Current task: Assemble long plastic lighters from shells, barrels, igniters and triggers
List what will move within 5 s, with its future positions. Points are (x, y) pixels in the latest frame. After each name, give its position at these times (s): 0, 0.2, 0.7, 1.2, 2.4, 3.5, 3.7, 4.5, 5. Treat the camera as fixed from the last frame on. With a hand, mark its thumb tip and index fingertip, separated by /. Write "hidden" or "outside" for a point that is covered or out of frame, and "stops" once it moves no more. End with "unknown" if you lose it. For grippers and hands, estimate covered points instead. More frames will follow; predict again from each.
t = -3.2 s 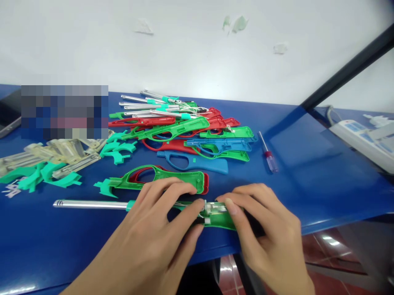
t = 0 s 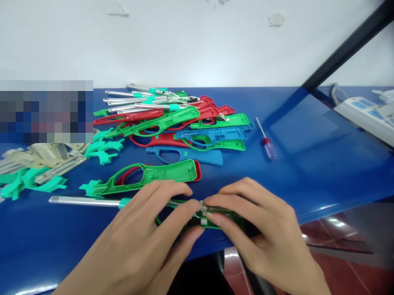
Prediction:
green lighter shell with igniter and trigger: (203, 216) (203, 214) (203, 216) (207, 216) (209, 221) (211, 217) (211, 217) (211, 214) (211, 214)
silver barrel with teal collar: (97, 202) (97, 202) (97, 203) (99, 205) (104, 209) (95, 210) (95, 212) (99, 212) (99, 213)
left hand: (188, 222)/(201, 209) (190, 219)/(203, 204) (173, 211)/(197, 208) (181, 209)/(204, 208) (202, 217)/(207, 217) (200, 218)/(215, 219) (202, 218)/(212, 220) (202, 215)/(206, 219) (199, 215)/(205, 217)
right hand: (213, 209)/(206, 208) (212, 206)/(204, 201) (218, 201)/(207, 201) (226, 199)/(213, 199) (233, 210)/(211, 210) (222, 211)/(214, 212) (224, 213)/(217, 218) (224, 208)/(214, 206) (224, 208)/(210, 209)

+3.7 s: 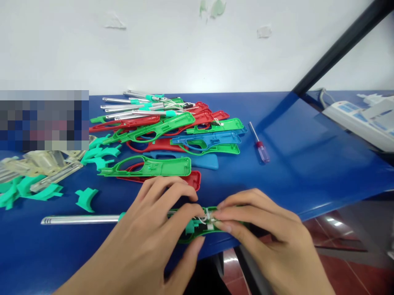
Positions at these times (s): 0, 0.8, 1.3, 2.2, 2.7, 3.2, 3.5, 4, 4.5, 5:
green lighter shell with igniter and trigger: (207, 221) (208, 218) (208, 218) (208, 218) (204, 216) (199, 216) (192, 214) (190, 214) (188, 215) (185, 214)
silver barrel with teal collar: (94, 220) (98, 220) (97, 220) (101, 214) (101, 206) (99, 209) (93, 227) (93, 227) (90, 226) (69, 231)
left hand: (199, 222)/(208, 224) (199, 219)/(203, 223) (196, 219)/(202, 222) (188, 230)/(214, 224) (188, 221)/(205, 221) (121, 220)/(136, 206) (107, 229)/(126, 219) (95, 231)/(136, 218) (111, 226)/(131, 215) (134, 215)/(147, 217)
right hand: (221, 216)/(213, 222) (220, 212)/(211, 209) (220, 211)/(207, 213) (218, 212)/(203, 207) (219, 232)/(209, 210) (231, 221)/(208, 209) (230, 219)/(201, 207) (228, 215)/(198, 210) (225, 217)/(197, 212) (219, 218)/(197, 207)

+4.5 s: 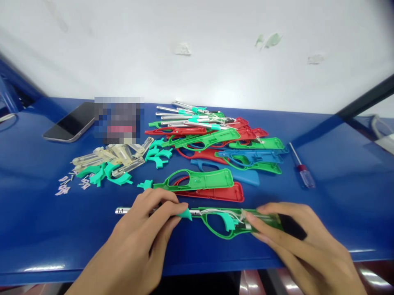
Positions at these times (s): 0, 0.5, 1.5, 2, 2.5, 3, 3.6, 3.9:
silver barrel with teal collar: (156, 211) (147, 212) (141, 211) (147, 208) (150, 210) (155, 209) stops
left hand: (170, 215)/(184, 210) (192, 210)/(203, 215) (186, 215)/(200, 207) (188, 221)/(203, 212) (180, 218)/(199, 211) (175, 213)/(198, 212) (200, 206)/(199, 209) (198, 205)/(198, 213)
right hand: (269, 232)/(245, 221) (264, 232)/(244, 216) (262, 231)/(246, 214) stops

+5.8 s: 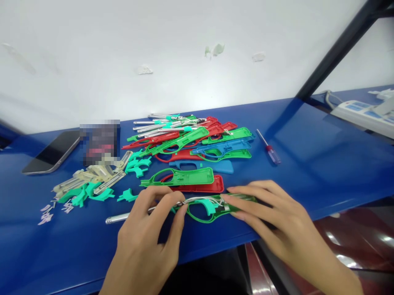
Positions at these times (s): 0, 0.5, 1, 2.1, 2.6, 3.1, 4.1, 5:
silver barrel with teal collar: (143, 212) (142, 213) (143, 213) (142, 215) (142, 216) (144, 217) (144, 226) (146, 227)

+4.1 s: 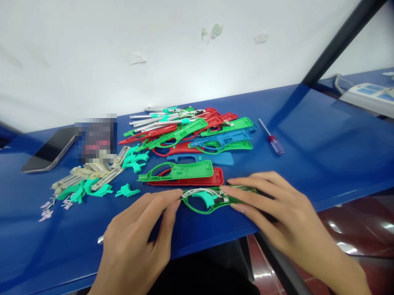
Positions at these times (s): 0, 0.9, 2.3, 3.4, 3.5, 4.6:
silver barrel with teal collar: (140, 221) (142, 222) (132, 206) (138, 208) (137, 208) (136, 202)
left hand: (173, 202)/(182, 198) (178, 204)/(183, 194) (171, 198)/(180, 190) (177, 197)/(185, 191) stops

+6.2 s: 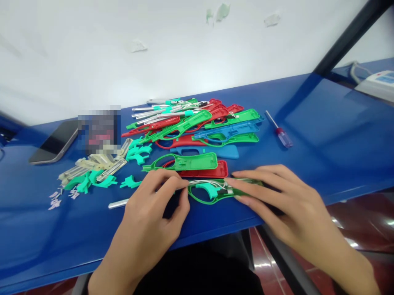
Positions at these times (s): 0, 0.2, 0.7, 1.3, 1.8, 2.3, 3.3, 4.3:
silver barrel with teal collar: (145, 197) (145, 196) (146, 195) (149, 191) (149, 191) (149, 191) (148, 187) (146, 187)
left hand: (183, 188)/(189, 189) (183, 185)/(190, 186) (178, 191)/(191, 186) (176, 188)/(188, 179) (176, 189)/(186, 183) (175, 188)/(185, 188) (170, 185)/(186, 189) (194, 207)/(213, 191)

